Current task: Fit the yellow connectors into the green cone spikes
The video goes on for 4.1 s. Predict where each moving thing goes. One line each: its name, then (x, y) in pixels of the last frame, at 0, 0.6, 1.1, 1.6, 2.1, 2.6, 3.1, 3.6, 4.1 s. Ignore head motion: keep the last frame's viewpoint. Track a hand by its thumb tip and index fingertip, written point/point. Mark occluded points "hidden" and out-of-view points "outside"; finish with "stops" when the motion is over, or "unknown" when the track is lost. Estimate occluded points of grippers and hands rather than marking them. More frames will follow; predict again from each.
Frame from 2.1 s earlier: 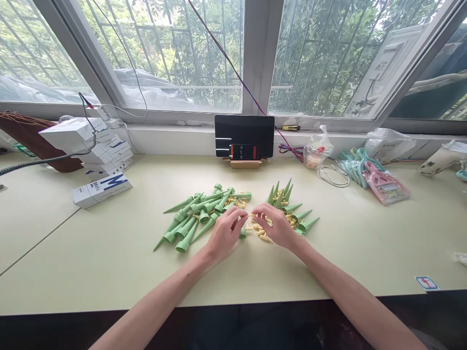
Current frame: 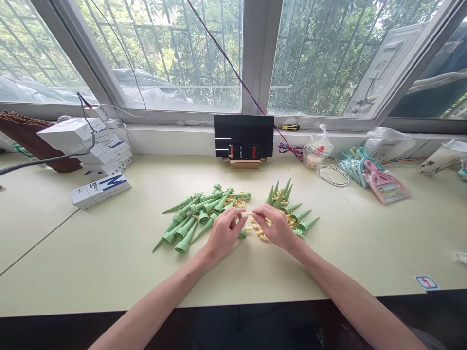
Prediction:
small yellow connector: (249, 215) (247, 217) (250, 217) (257, 208) stops
green cone spike: (242, 234) (242, 234) (242, 234) (242, 234) (242, 234) (244, 232) (246, 227) (239, 212) (235, 215)
left hand: (245, 217)/(248, 215) (245, 217)/(246, 223) (246, 219)/(245, 226) (244, 218)/(244, 222) (248, 226)/(249, 227) (250, 228)/(248, 234) (246, 222)/(250, 219) (248, 217)/(242, 207) (246, 218)/(248, 207)
right hand: (256, 216)/(252, 218) (252, 220)/(248, 220) (254, 214)/(251, 222) (260, 206)/(258, 213) (261, 207)/(258, 212) (260, 209)/(257, 213) stops

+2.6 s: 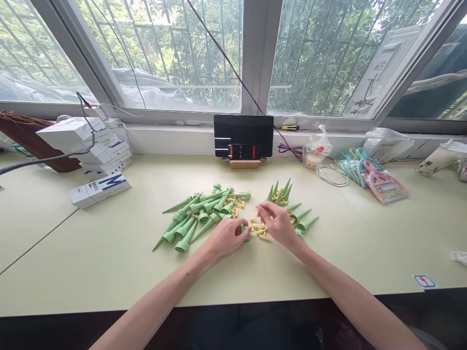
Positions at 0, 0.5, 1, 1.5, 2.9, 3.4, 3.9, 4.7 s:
small yellow connector: (255, 209) (256, 208) (256, 208) (256, 210) (253, 211) (248, 214) stops
green cone spike: (244, 231) (246, 226) (239, 212) (234, 214) (238, 205) (240, 207) stops
left hand: (250, 228)/(248, 234) (246, 222)/(250, 219) (247, 217)/(242, 207) (246, 218)/(247, 206) (244, 215)/(238, 196) (246, 218)/(243, 202) (247, 217)/(245, 205) (247, 217)/(247, 210)
right hand: (259, 209)/(257, 213) (259, 208)/(257, 212) (260, 209)/(257, 210) (260, 211)/(255, 211) (258, 213)/(254, 214) (254, 218)/(250, 215) (252, 218)/(250, 217) (251, 219)/(249, 219)

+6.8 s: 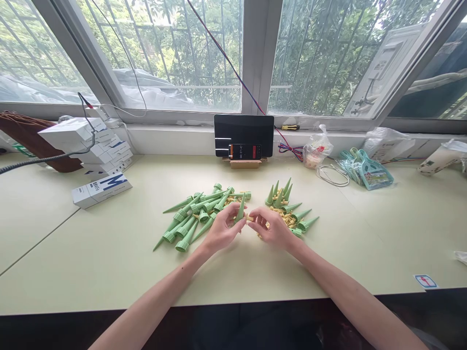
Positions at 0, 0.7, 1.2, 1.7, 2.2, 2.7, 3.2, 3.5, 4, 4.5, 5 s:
left hand: (249, 219)/(248, 211) (249, 220)/(248, 212) (249, 219)/(248, 211) (249, 220)/(249, 213) (249, 219)/(249, 211) (250, 221)/(250, 212) (250, 220)/(249, 212) (250, 222)/(250, 213) (249, 219)/(249, 212) (250, 221)/(250, 213) (251, 221)/(250, 221)
right hand: (250, 223)/(249, 220) (251, 220)/(253, 227) (250, 224)/(248, 218) (251, 220)/(251, 227) (250, 221)/(251, 221) (252, 218)/(254, 229) (250, 221)/(251, 225) (252, 218)/(255, 230) (251, 221)/(251, 223) (254, 220)/(258, 229) (253, 219)/(255, 229)

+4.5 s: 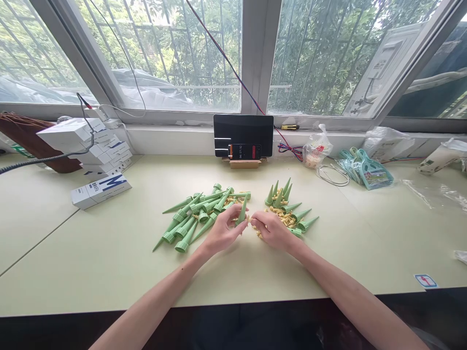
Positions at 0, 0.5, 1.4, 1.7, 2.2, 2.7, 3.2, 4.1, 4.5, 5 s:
left hand: (250, 221)/(250, 213) (251, 222)/(250, 221) (253, 224)/(249, 223) (252, 224)/(250, 224) (251, 224)/(250, 225) (252, 221)/(250, 221) (253, 224)/(251, 222) (250, 224)/(249, 227) stops

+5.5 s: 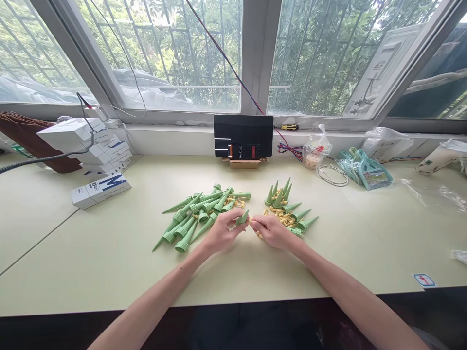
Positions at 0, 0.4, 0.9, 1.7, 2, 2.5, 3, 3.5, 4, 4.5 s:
green cone spike: (243, 219) (243, 213) (245, 213) (248, 213) (248, 212) (249, 212) (251, 220) (250, 205) (256, 197) (258, 197)
left hand: (251, 223)/(250, 225) (249, 220)/(252, 214) (250, 220)/(254, 210) (252, 224)/(257, 214) (252, 223)/(257, 215) (249, 219)/(251, 215) (250, 226)/(252, 223) (243, 214)/(245, 216) (249, 220)/(251, 226) (250, 222)/(252, 227)
right hand: (252, 222)/(259, 233) (251, 222)/(265, 230) (248, 226)/(260, 231) (246, 228)/(252, 234) (245, 228)/(251, 233) (253, 215)/(253, 217) (256, 212)/(255, 216) (256, 195)/(256, 199) (262, 187)/(259, 192) (266, 187)/(266, 193)

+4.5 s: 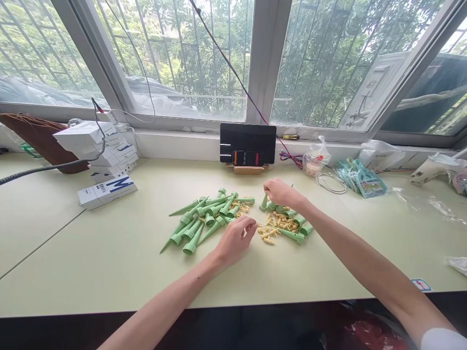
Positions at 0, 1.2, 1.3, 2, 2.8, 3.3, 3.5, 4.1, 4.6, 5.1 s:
green cone spike: (293, 235) (293, 235) (291, 235) (285, 232) (284, 220) (257, 210) (257, 216) (252, 209) stops
left hand: (255, 225)/(257, 231) (255, 228)/(260, 230) (254, 228)/(261, 229) (249, 230)/(261, 235) (251, 235)/(262, 239) (257, 227)/(256, 213) (258, 227)/(257, 214) (252, 216)/(252, 209) (251, 215)/(251, 208) (255, 219)/(251, 208)
right hand: (270, 192)/(269, 198) (263, 205)/(266, 213) (269, 218)/(275, 228) (290, 235)/(287, 234) (284, 224)/(279, 217) (256, 207)/(257, 205) (256, 213)/(259, 213) (261, 213)/(257, 214) (262, 215)/(255, 216) (272, 211)/(263, 214)

